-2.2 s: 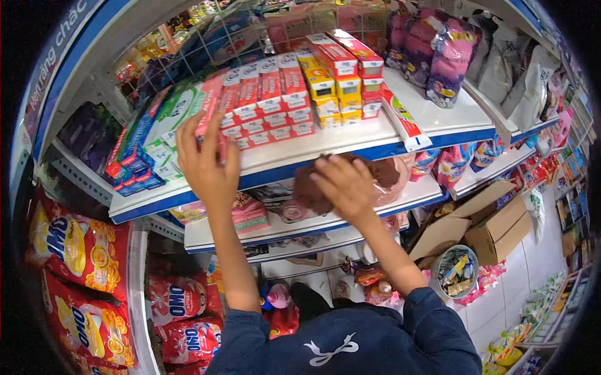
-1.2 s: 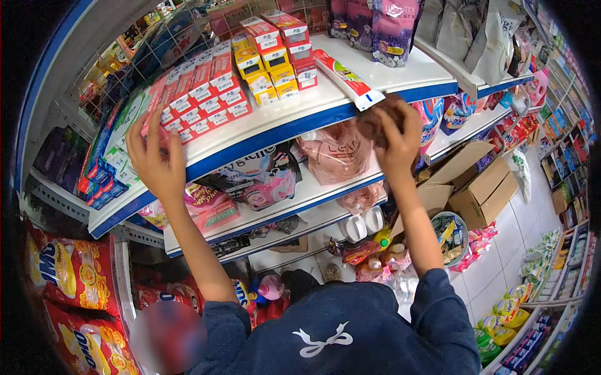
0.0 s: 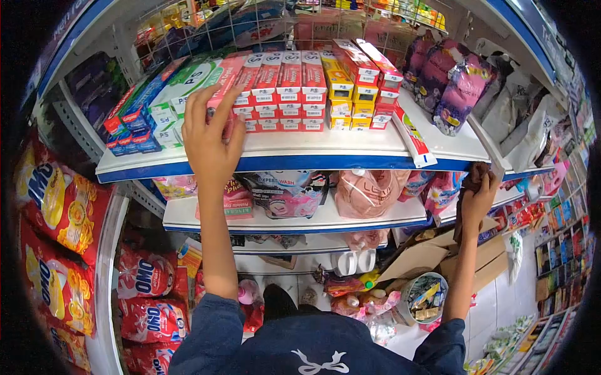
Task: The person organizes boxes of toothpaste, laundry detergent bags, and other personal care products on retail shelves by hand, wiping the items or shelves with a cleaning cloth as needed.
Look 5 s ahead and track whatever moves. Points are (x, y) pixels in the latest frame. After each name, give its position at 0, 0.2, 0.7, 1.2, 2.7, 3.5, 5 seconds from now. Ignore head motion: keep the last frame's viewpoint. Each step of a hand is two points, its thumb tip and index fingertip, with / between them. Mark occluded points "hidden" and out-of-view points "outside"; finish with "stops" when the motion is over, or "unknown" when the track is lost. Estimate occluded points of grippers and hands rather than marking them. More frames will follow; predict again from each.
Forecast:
brown cleaning cloth: (477, 178) (476, 178) (474, 181) (470, 183) (402, 287) (443, 224) (413, 259)
red and white P/S toothpaste box: (357, 59) (357, 59) (357, 59) (357, 59) (360, 59) (366, 204) (419, 272)
left hand: (238, 119)/(238, 89) (238, 118)/(239, 89) (239, 118)/(242, 87) (241, 115)/(242, 89) (372, 97)/(373, 60) (324, 283)/(297, 230) (378, 298)/(400, 273)
right hand: (476, 187)/(484, 169) (475, 190)/(484, 171) (472, 190)/(481, 172) (468, 187)/(479, 170) (427, 268)/(410, 251) (427, 229)/(428, 210) (423, 276)/(453, 261)

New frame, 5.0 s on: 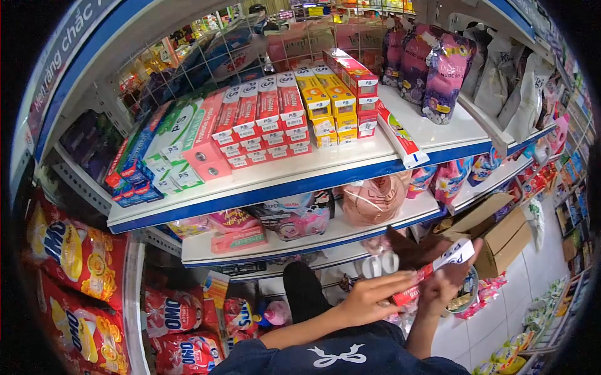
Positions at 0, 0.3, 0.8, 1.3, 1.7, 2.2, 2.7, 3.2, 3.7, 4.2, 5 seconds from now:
brown cleaning cloth: (427, 259) (441, 257) (401, 275) (380, 309) (424, 262) (403, 273) (426, 285) (446, 283) (457, 281) (392, 296) (403, 289)
red and white P/S toothpaste box: (433, 273) (428, 289) (405, 249) (360, 280) (395, 282) (388, 275) (389, 285) (430, 259) (454, 223) (237, 165) (173, 77)
left hand: (396, 305)/(413, 277) (400, 316)/(414, 290) (379, 289)/(385, 271) (348, 277)/(341, 260) (387, 308)/(384, 291) (382, 310)/(375, 292) (357, 275)/(370, 293) (350, 266)/(378, 290) (354, 282)/(384, 263) (269, 197)/(239, 163) (168, 83)/(163, 69)
right hand: (440, 274)/(469, 252) (465, 256)/(463, 248) (401, 286)/(413, 237) (396, 291)/(377, 264) (422, 258)/(431, 244) (392, 275)/(430, 241) (421, 288)/(422, 262) (444, 285)/(467, 262) (437, 270)/(476, 266) (380, 305)/(394, 280) (396, 291)/(405, 274)

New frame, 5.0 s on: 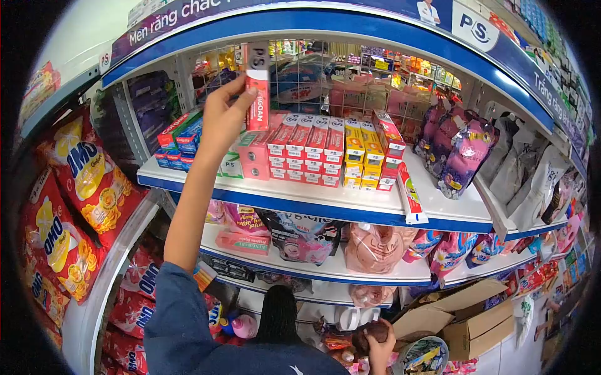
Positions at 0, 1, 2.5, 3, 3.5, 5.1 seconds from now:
brown cleaning cloth: (373, 335) (334, 335) (392, 320) (528, 96) (506, 85) hidden
red and white P/S toothpaste box: (257, 86) (287, 123) stops
left hand: (255, 91)/(253, 77) (273, 112)/(279, 109) (233, 71)/(224, 37) (197, 16)/outside outside unknown
right hand: (365, 334)/(379, 322) (328, 336)/(338, 324) (405, 315)/(402, 319) (535, 74)/(539, 52) (515, 40)/(522, 53) unknown

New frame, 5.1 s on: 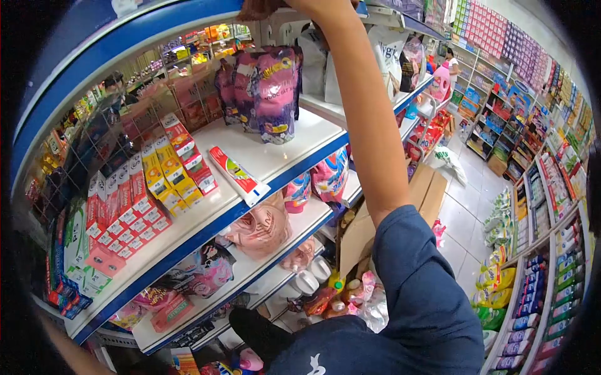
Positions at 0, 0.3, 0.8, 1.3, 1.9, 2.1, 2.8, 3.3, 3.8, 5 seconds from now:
brown cleaning cloth: hidden outside outside (347, 240) (330, 326) (325, 325) (319, 286) (336, 247) (347, 229) (361, 245)
yellow P/S toothpaste box: (154, 170) (154, 170) (154, 170) (154, 170) (154, 170) (152, 175) (237, 296) (330, 288) (335, 282) (341, 290)

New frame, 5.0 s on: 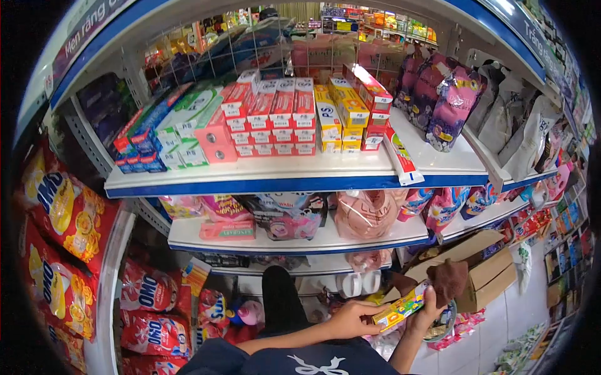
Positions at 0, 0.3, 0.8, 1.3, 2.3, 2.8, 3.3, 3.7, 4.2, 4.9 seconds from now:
brown cleaning cloth: (445, 280) (455, 282) (406, 286) (379, 292) (342, 302) (353, 305) (439, 300) (466, 208) (446, 179) (367, 302)
yellow P/S toothpaste box: (404, 307) (415, 309) (406, 290) (378, 332) (344, 256) (348, 286) (425, 276) (452, 175) (414, 143) (414, 143)
left hand: (379, 327)/(388, 306) (382, 332)/(393, 310) (379, 319)/(387, 307) (378, 349)/(376, 332) (339, 287)/(340, 273) (326, 295)/(328, 274) (350, 299)/(352, 269) (329, 295)/(326, 290) (298, 278)/(299, 273) (251, 105)/(240, 97)
right hand: (430, 290)/(444, 279) (460, 291)/(453, 279) (444, 308)/(433, 266) (387, 308)/(395, 280) (346, 312)/(356, 288) (383, 296)/(370, 281) (447, 301)/(452, 278) (467, 206)/(493, 193) (441, 186)/(450, 164) (375, 296)/(378, 286)

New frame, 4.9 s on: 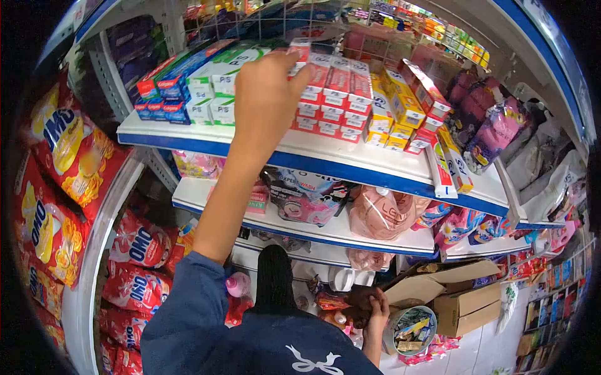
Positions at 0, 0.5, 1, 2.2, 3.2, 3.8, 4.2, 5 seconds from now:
brown cleaning cloth: (362, 303) (358, 300) (357, 295) (401, 297) (427, 285) (433, 300) (427, 293) (387, 296)
red and white P/S toothpaste box: (299, 56) (329, 72) stops
pink toothpaste box with green stripe: (268, 73) (276, 67) (238, 126) (407, 269) (387, 304) (407, 310) (408, 263) (417, 252)
left hand: (310, 72)/(298, 61) (291, 101)/(279, 60) (235, 180)/(223, 150) (375, 318)/(388, 269) (362, 302)/(389, 287) (376, 312)/(403, 287) (382, 292)/(398, 264) (392, 291)/(408, 242)
right hand: (372, 299)/(377, 290) (370, 297)/(375, 294) (376, 290)/(362, 284) (405, 290)/(409, 270) (423, 310)/(429, 282) (418, 309)/(441, 288) (417, 307)/(444, 284) (382, 294)/(417, 262)

